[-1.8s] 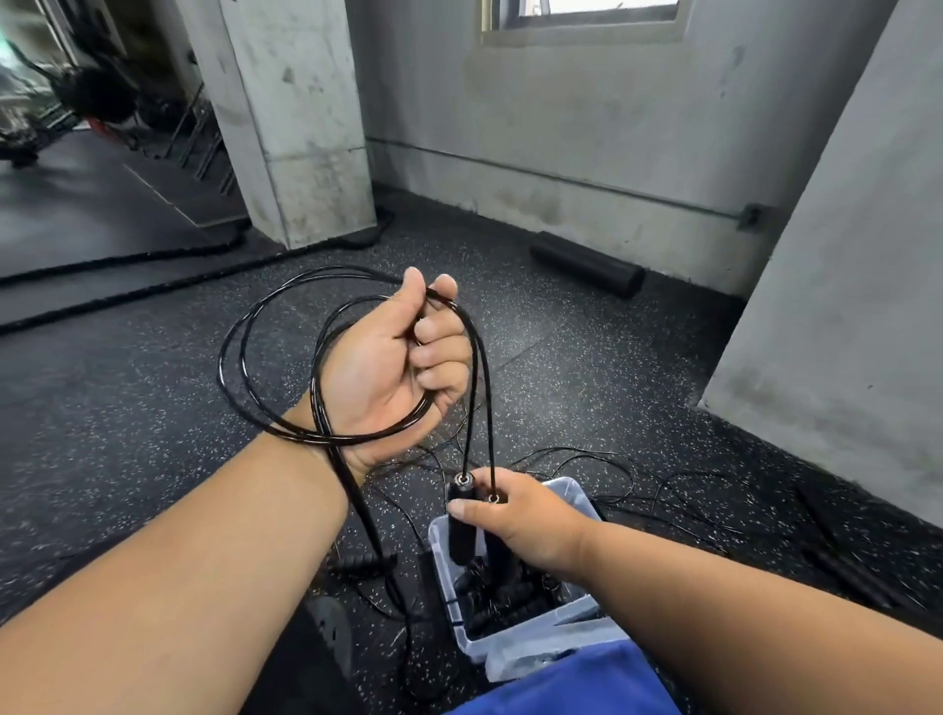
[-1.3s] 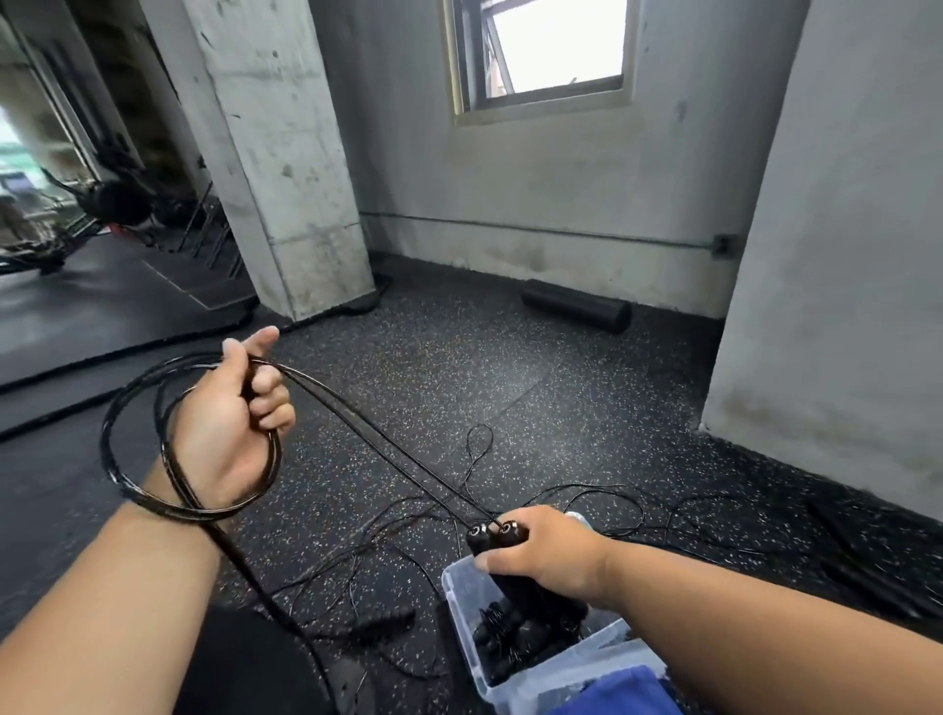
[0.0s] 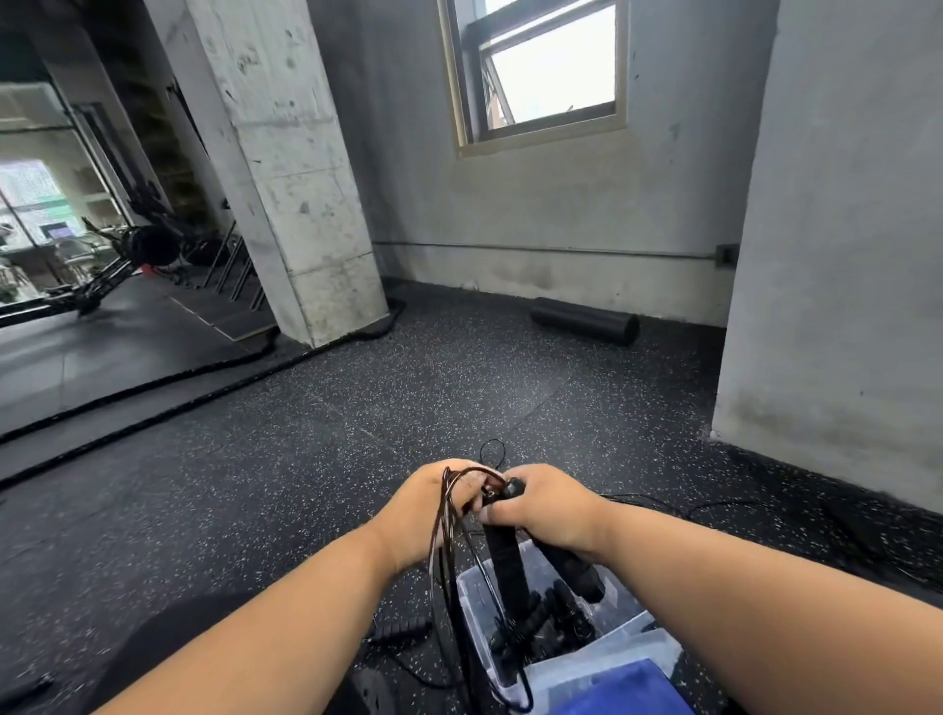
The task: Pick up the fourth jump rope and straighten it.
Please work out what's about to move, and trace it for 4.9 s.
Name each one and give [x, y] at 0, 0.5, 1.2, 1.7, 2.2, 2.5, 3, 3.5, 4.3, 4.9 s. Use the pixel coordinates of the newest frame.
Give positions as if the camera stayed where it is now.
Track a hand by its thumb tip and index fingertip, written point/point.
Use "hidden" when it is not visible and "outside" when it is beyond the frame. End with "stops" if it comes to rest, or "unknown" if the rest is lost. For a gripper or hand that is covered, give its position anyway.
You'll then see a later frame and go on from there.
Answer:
black jump rope with foam handles: [508, 557] [499, 560] [483, 519] [467, 485] [477, 487] [467, 481] [501, 500] [480, 493] [493, 464] [471, 472]
left hand: [477, 476]/[493, 486] [465, 457]/[487, 452] [442, 417]/[458, 415] [424, 382]/[429, 378] [464, 423]/[470, 427] [460, 415]/[471, 422] [469, 445]/[475, 445] [458, 431]/[467, 437] [428, 476]/[426, 449] [498, 499]/[484, 456]
right hand: [480, 519]/[493, 517] [466, 511]/[486, 514] [450, 485]/[460, 484] [451, 459]/[446, 452] [450, 454]/[460, 457] [455, 450]/[458, 457] [459, 472]/[484, 478] [455, 459]/[468, 470] [488, 483]/[493, 479] [479, 493]/[467, 448]

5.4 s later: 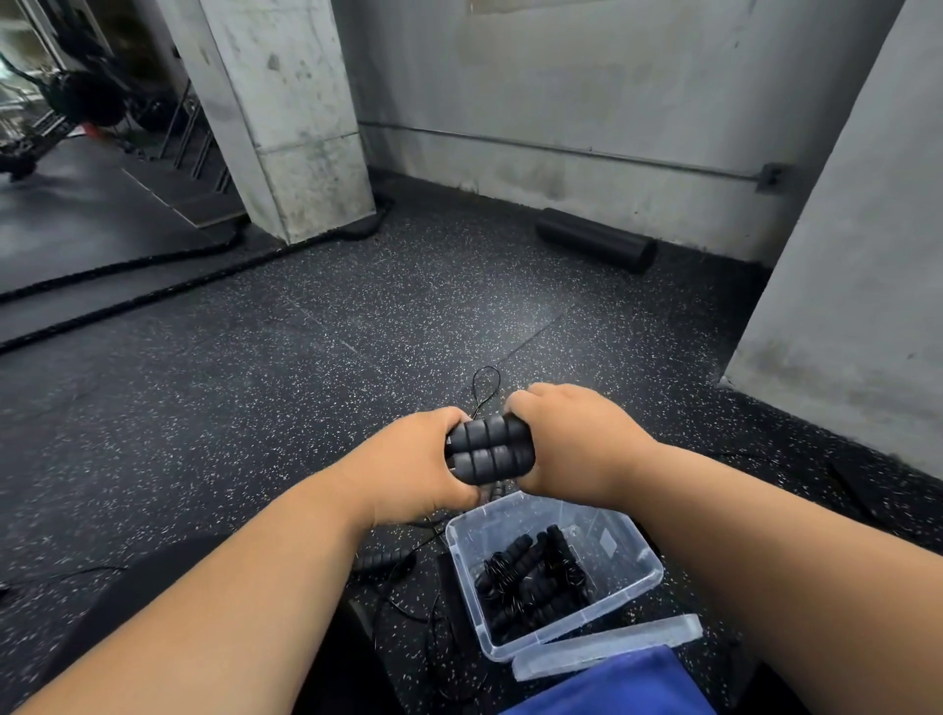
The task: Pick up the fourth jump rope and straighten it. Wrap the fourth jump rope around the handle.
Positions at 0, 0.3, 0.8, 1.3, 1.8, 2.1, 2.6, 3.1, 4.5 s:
black jump rope with foam handles: [489, 450] [467, 369] [444, 385] [478, 511] [537, 507] [500, 444] [498, 444] [427, 410] [524, 517]
left hand: [483, 497]/[475, 452] [482, 422]/[463, 395] [473, 437]/[444, 417] [487, 570]/[463, 498] [521, 575]/[518, 507] [511, 506]/[472, 437] [521, 515]/[528, 438] [433, 465]/[418, 415] [497, 559]/[501, 499]
right hand: [518, 469]/[519, 430] [502, 412]/[541, 319] [485, 463]/[516, 470] [465, 505]/[487, 500] [500, 446]/[540, 442] [510, 449]/[505, 456] [494, 481]/[483, 487] [475, 480]/[502, 494] [500, 460]/[529, 453]

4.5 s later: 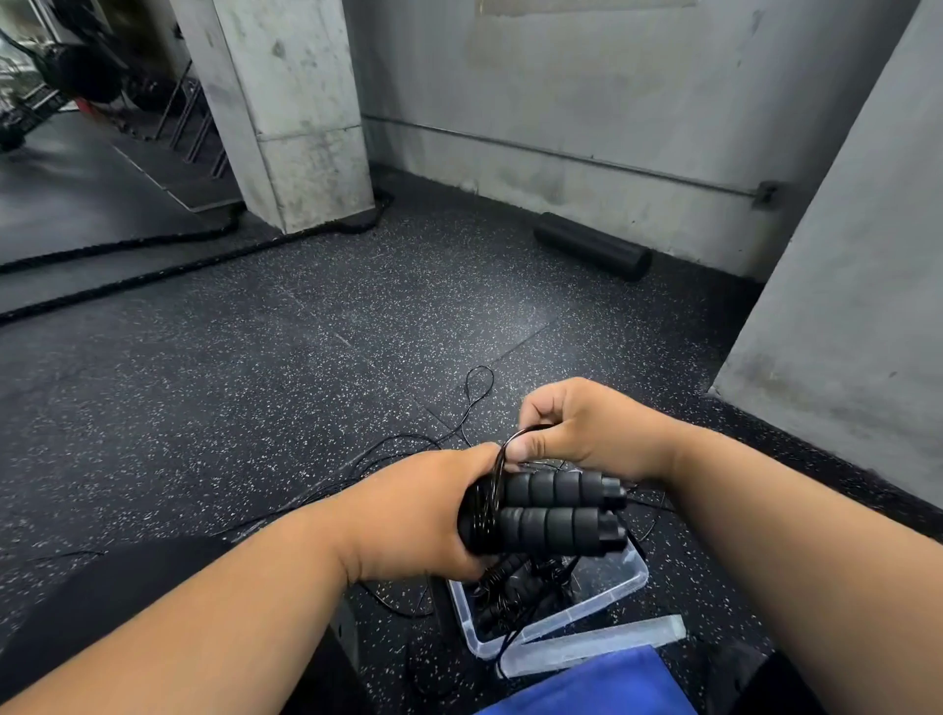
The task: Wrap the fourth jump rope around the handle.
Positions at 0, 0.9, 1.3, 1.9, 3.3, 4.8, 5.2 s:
black jump rope with foam handles: [523, 512] [443, 470] [496, 449] [482, 505] [490, 538] [516, 570] [521, 530]
left hand: [495, 552]/[501, 493] [435, 505]/[460, 450] [491, 513]/[500, 433] [458, 541]/[499, 480] [489, 588]/[505, 524] [497, 634]/[534, 553] [521, 604]/[547, 525]
right hand: [502, 455]/[530, 450] [465, 487]/[504, 493] [521, 448]/[523, 462] [486, 485]/[520, 473] [509, 535]/[523, 541] [531, 539]/[531, 522] [534, 488]/[537, 489]

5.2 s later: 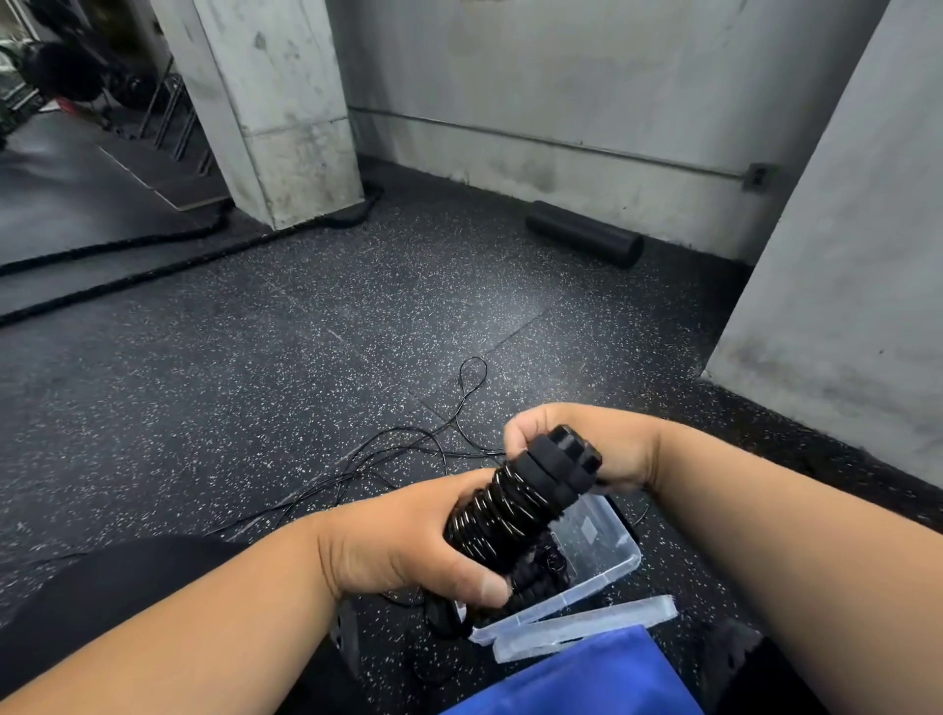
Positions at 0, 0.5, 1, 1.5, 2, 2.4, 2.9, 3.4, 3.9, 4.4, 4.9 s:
black jump rope with foam handles: [504, 516] [479, 451] [485, 460] [488, 520] [446, 460] [450, 461] [442, 422] [428, 419] [419, 407] [422, 395] [398, 392]
left hand: [502, 587]/[530, 510] [485, 468]/[492, 445] [492, 490]/[505, 428] [510, 547]/[524, 498] [477, 468]/[466, 458] [481, 440]/[469, 454] [462, 401]/[467, 413] [453, 397]/[445, 408] [435, 392]/[441, 398] [444, 389]/[427, 371] [418, 368]/[421, 365]
right hand: [518, 474]/[519, 474] [489, 434]/[499, 437] [521, 440]/[515, 421] [513, 414]/[534, 400] [521, 413]/[524, 406] [485, 421]/[477, 412] [469, 446]/[468, 429] [464, 479]/[454, 435] [459, 451]/[462, 462] [454, 460]/[452, 464] [505, 372]/[520, 393]

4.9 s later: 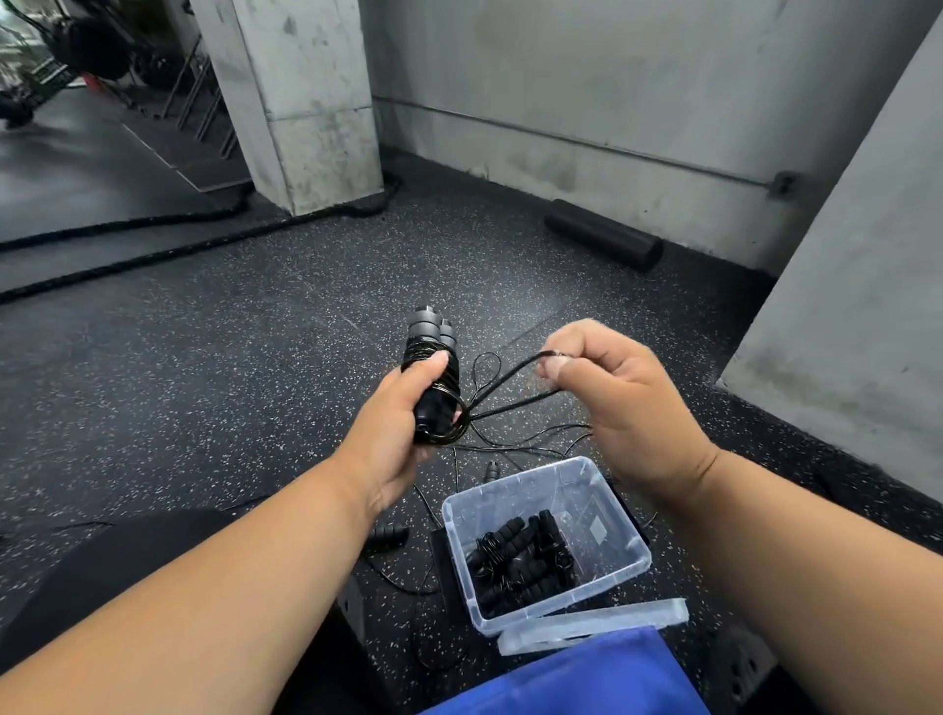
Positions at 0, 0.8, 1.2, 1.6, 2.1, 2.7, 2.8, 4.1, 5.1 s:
black jump rope with foam handles: [433, 379] [486, 412] [487, 426] [480, 415] [489, 426] [496, 422] [495, 425] [488, 462] [487, 437]
left hand: [453, 356]/[452, 354] [500, 428]/[515, 398] [492, 388]/[531, 404] [495, 418]/[513, 414] [498, 424]/[525, 432] [518, 451]/[525, 441] [505, 448]/[528, 449] [521, 434]/[540, 465] [488, 376]/[541, 431]
right hand: [545, 364]/[558, 386] [525, 394]/[526, 405] [510, 422]/[524, 412] [508, 406]/[498, 394] [506, 437]/[516, 416] [513, 417]/[542, 424] [513, 423]/[542, 426] [533, 423]/[561, 422] [518, 401]/[540, 411]

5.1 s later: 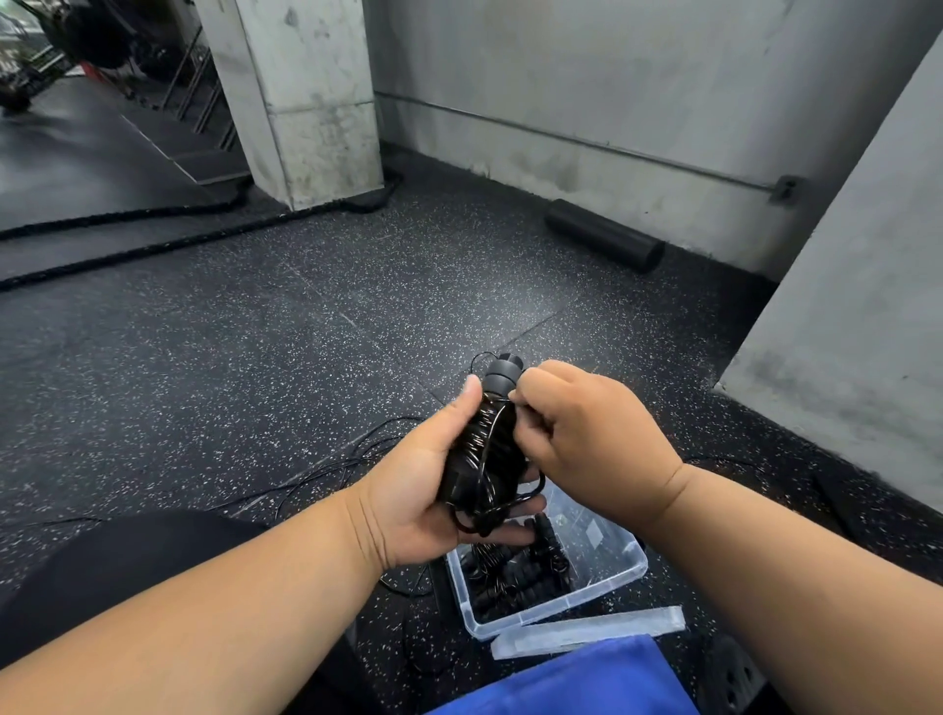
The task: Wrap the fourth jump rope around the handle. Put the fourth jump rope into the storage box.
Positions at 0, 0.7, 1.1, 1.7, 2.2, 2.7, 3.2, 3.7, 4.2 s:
black jump rope with foam handles: [485, 442] [483, 452] [489, 457] [491, 470] [490, 471] [498, 475] [511, 458] [553, 460] [592, 529]
left hand: [486, 380]/[540, 437] [489, 403]/[526, 440] [498, 413]/[527, 446] [508, 423]/[528, 466] [517, 423]/[529, 467] [515, 436]/[530, 488] [537, 440]/[544, 471] [528, 433]/[507, 425] [524, 435]/[515, 438]
right hand: [517, 406]/[540, 416] [524, 417]/[507, 422] [518, 429]/[524, 435] [524, 453]/[526, 456] [539, 451]/[554, 445] [552, 400]/[549, 392] [527, 399]/[515, 429] [541, 429]/[564, 432] [570, 514]/[582, 491]

